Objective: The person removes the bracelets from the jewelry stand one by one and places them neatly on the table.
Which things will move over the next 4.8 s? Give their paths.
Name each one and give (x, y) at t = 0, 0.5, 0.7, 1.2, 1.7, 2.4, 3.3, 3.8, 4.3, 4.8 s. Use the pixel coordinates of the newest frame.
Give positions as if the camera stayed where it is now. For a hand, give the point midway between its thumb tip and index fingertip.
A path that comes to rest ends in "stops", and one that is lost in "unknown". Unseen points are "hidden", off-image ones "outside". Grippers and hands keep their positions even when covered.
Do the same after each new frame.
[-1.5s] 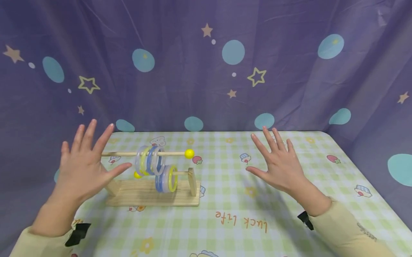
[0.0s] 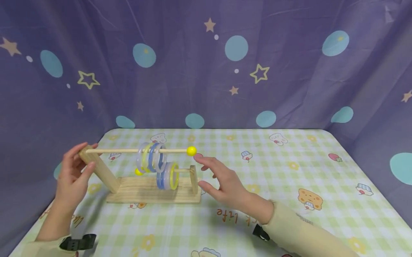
translucent white bracelet: (161, 158) (161, 158) (161, 158) (161, 158) (161, 157) (166, 157) (181, 157) (188, 152) (203, 138) (216, 133)
right hand: (192, 171) (169, 170) (164, 168) (154, 168) (153, 171) (160, 169) (177, 166) (188, 160) (206, 143) (219, 129)

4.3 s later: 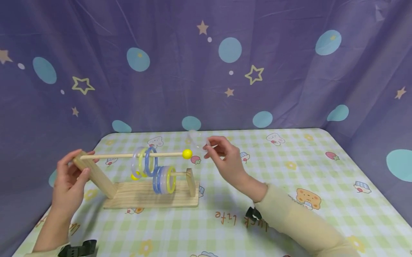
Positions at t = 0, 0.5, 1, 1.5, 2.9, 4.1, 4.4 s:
translucent white bracelet: (198, 140) (211, 134) (214, 138) (217, 150) (218, 154) stops
right hand: (201, 145) (215, 131) (215, 132) (216, 141) (218, 148) (208, 149) (197, 160)

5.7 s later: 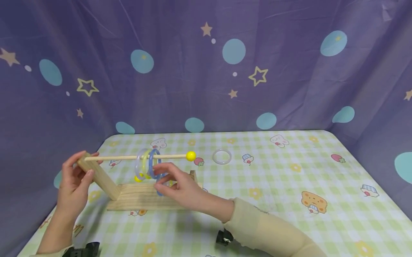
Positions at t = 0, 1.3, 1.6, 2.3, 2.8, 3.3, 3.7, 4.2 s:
blue bracelet: (154, 163) (175, 163) (178, 163) (190, 154) (211, 143) (226, 140) (233, 138) (240, 140)
right hand: (149, 177) (170, 174) (176, 172) (193, 159) (213, 146) (228, 141) (236, 136) (242, 136)

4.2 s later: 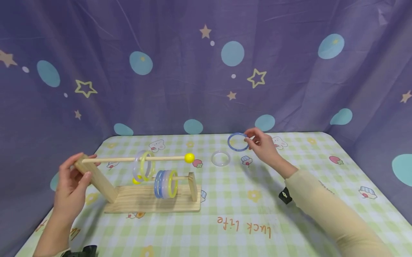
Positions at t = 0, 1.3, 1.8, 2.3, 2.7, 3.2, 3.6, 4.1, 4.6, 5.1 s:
blue bracelet: (239, 142) (240, 156) stops
right hand: (241, 137) (238, 148) (237, 152) (238, 149) (232, 148) (220, 156) (210, 165) (185, 177) (157, 186) (143, 182)

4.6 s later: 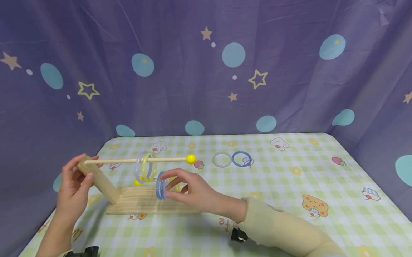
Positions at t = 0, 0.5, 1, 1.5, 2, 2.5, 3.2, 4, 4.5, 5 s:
translucent yellow bracelet: (149, 167) (149, 167) (147, 168) (159, 170) (171, 170) (183, 170) (188, 166) (199, 159) (222, 149) (240, 144)
right hand: (158, 187) (145, 183) (145, 183) (153, 184) (165, 182) (176, 180) (185, 176) (203, 162) (224, 152) (243, 145)

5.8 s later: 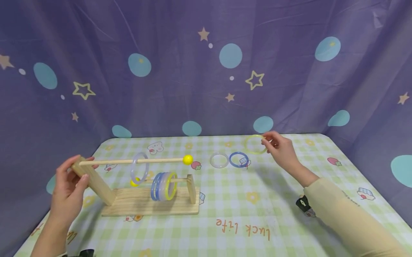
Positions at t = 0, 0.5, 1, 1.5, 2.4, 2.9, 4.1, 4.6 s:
translucent yellow bracelet: (256, 144) (260, 151) (261, 155) (261, 158) (258, 159) stops
right hand: (257, 139) (260, 144) (259, 148) (258, 152) (254, 153) (255, 149) (211, 172) (187, 184)

